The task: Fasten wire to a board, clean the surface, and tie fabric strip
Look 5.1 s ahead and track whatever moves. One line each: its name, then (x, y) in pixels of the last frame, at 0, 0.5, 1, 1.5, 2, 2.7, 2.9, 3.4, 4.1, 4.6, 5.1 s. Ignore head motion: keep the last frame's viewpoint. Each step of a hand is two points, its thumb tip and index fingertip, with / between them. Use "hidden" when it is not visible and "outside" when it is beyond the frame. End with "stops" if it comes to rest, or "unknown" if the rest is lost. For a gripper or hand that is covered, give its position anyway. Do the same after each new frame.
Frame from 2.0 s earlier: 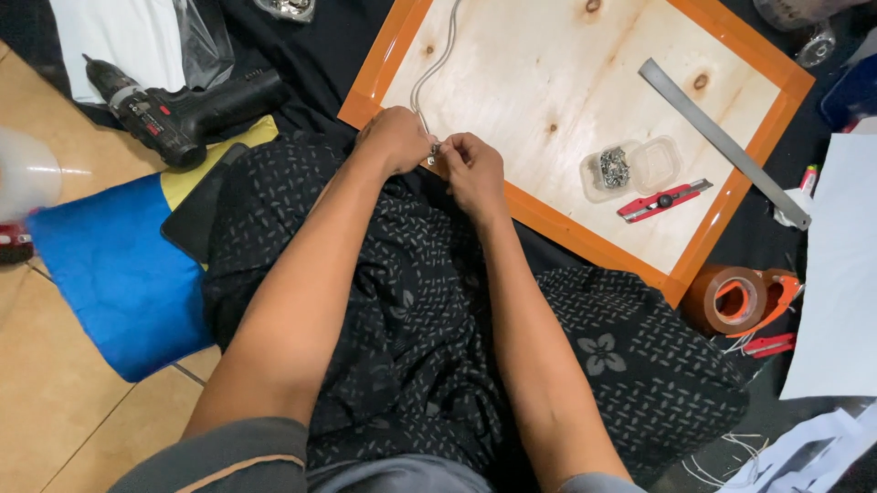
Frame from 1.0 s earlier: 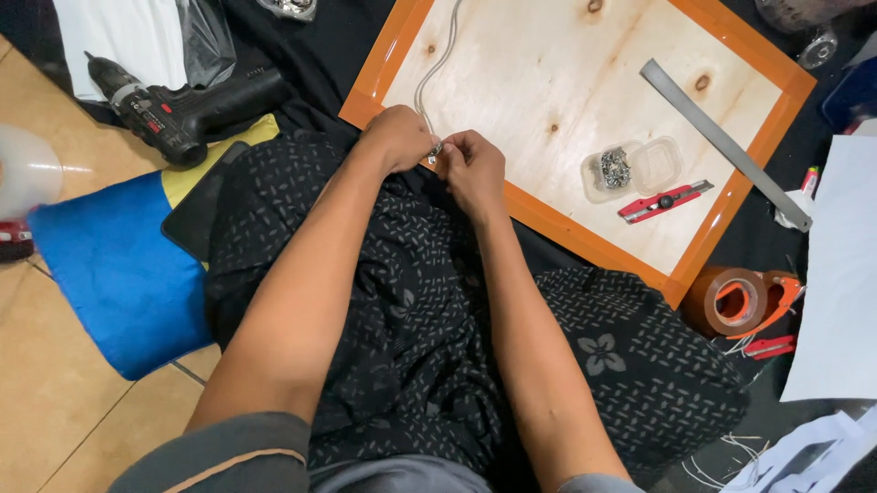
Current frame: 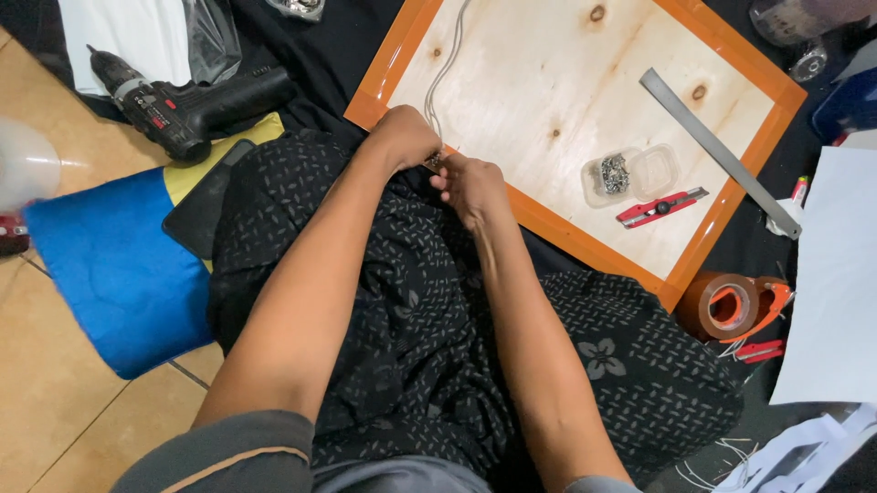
grey doubled cord: (452, 55) (456, 47) (505, 52) (520, 50) (529, 53) (524, 55) (528, 55) (531, 59) (534, 60) (540, 49) (537, 49)
left hand: (433, 153)/(422, 150) (439, 151)/(435, 151) (439, 158)/(440, 143) (436, 149)/(435, 151) (435, 148)/(435, 149) (430, 143)/(421, 151) (426, 153)/(420, 160) (427, 158)/(411, 167) (448, 154)/(439, 157) (449, 150)/(442, 144) (443, 158)/(436, 158)
right hand: (439, 157)/(439, 164) (462, 143)/(437, 125) (454, 153)/(450, 150) (457, 150)/(453, 148) (455, 153)/(451, 147) (449, 151)/(439, 147) (450, 149)/(442, 145) (451, 146)/(449, 144) (452, 139)/(450, 142) (461, 139)/(454, 142) (452, 140)/(448, 143)

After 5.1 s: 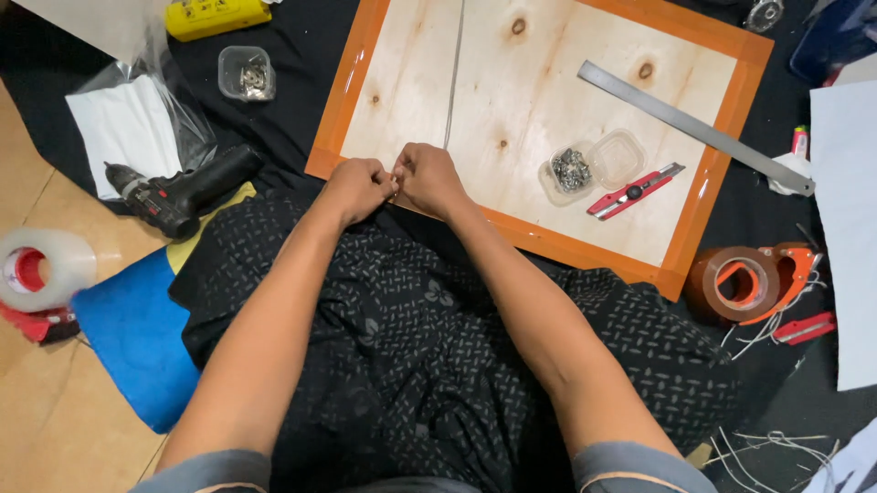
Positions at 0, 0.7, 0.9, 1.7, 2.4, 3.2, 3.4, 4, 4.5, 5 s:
grey doubled cord: (455, 71) (455, 85) (455, 81) (461, 74) (454, 66) (465, 59) (466, 62) (494, 65) (513, 70) (500, 77)
left hand: (393, 187)/(389, 188) (384, 198)/(379, 204) (385, 201)/(382, 202) (394, 185)/(392, 192) (396, 184)/(389, 185) (387, 192)/(381, 199) (385, 201)/(381, 206) (393, 185)/(380, 187) (388, 192)/(379, 193) (390, 161)/(387, 169)
right hand: (398, 169)/(397, 172) (399, 166)/(399, 172) (394, 168)/(399, 174) (397, 168)/(398, 173) (394, 164)/(397, 172) (391, 173)/(396, 179) (389, 174)/(392, 180) (395, 174)/(399, 179) (396, 172)/(399, 182) (356, 171)/(361, 154)

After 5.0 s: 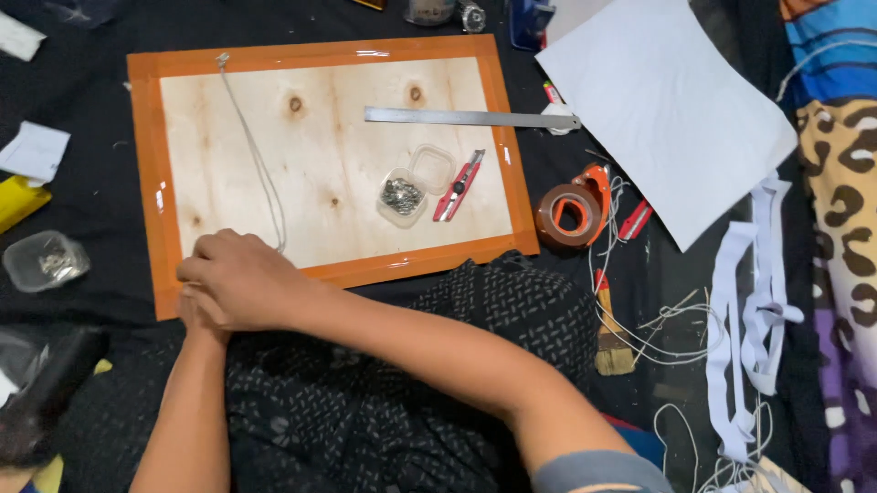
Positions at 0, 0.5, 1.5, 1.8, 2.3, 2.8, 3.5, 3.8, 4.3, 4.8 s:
grey doubled cord: (259, 162) (107, 199) (131, 132) (131, 132) (109, 171) (150, 190) (146, 202) (147, 203) (154, 205) (169, 201)
yellow lighter with pink and green top: (551, 93) (551, 93) (551, 93) (543, 83) (551, 97) (472, 151) (288, 278) (278, 288) (284, 279) (259, 288)
left hand: (237, 264)/(241, 272) (153, 198)/(141, 203) (175, 160)/(142, 157) (233, 239)/(202, 253) (245, 287)/(223, 306) (247, 287)/(246, 286) (245, 294)/(255, 296) (227, 281)/(240, 283) (249, 288)/(252, 299) (247, 295)/(248, 302)
right hand: (187, 294)/(188, 276) (367, 239)/(375, 229) (395, 142)/(405, 139) (543, 85)/(539, 86) (550, 98)/(561, 98) (522, 5)/(513, 19) (264, 297)/(271, 282) (259, 299)/(254, 272) (275, 284)/(264, 275) (262, 289)/(240, 280)

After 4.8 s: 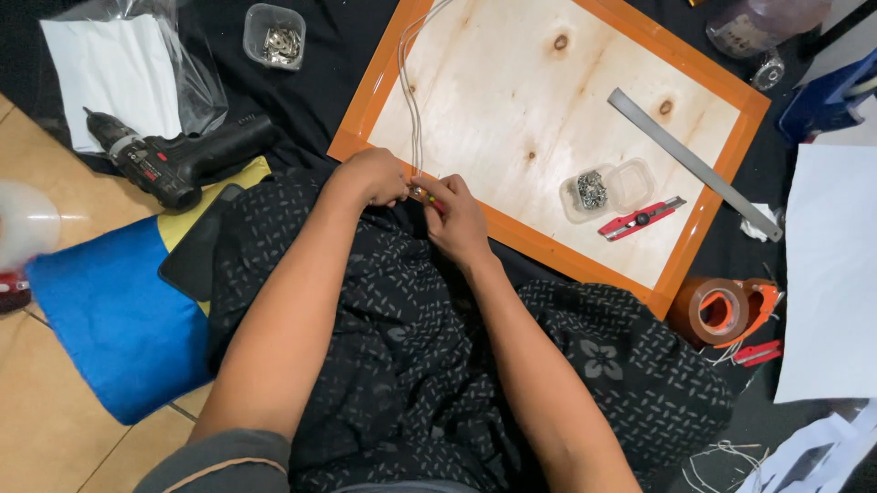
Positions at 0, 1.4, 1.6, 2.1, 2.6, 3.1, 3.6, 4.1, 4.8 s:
yellow lighter with pink and green top: (425, 197) (448, 204) (436, 213) (407, 236) (410, 224) (392, 245) (394, 229) (389, 233) (378, 228)
left hand: (403, 193)/(394, 198) (405, 185)/(396, 192) (400, 160)/(396, 165) (375, 153)/(383, 145) (369, 235)/(364, 220) (151, 295)/(115, 279) (156, 288)/(129, 275) stops
right hand: (428, 201)/(416, 180) (419, 195)/(418, 177) (451, 181)/(438, 173) (416, 205)/(392, 222) (403, 206)/(405, 214) (406, 209)/(388, 247) (405, 221)/(407, 213) (402, 222)/(407, 205) (393, 213)/(401, 205)

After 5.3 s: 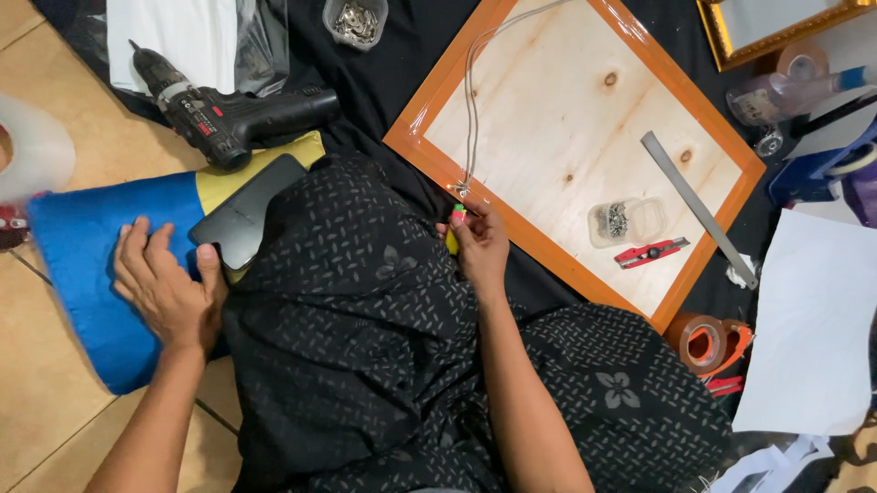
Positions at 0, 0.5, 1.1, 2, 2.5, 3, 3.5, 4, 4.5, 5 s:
yellow lighter with pink and green top: (455, 230) (453, 228) (456, 224) (471, 221) (450, 226) (456, 221) (463, 222) (454, 218) (502, 205) (503, 201)
right hand: (454, 217)/(461, 203) (452, 217)/(456, 200) (457, 211)/(472, 193) (474, 206)/(480, 196) (448, 215)/(456, 208) (459, 207)/(467, 202) (462, 207)/(460, 193) (452, 205)/(458, 199) (508, 192)/(517, 186) (508, 186)/(515, 183)

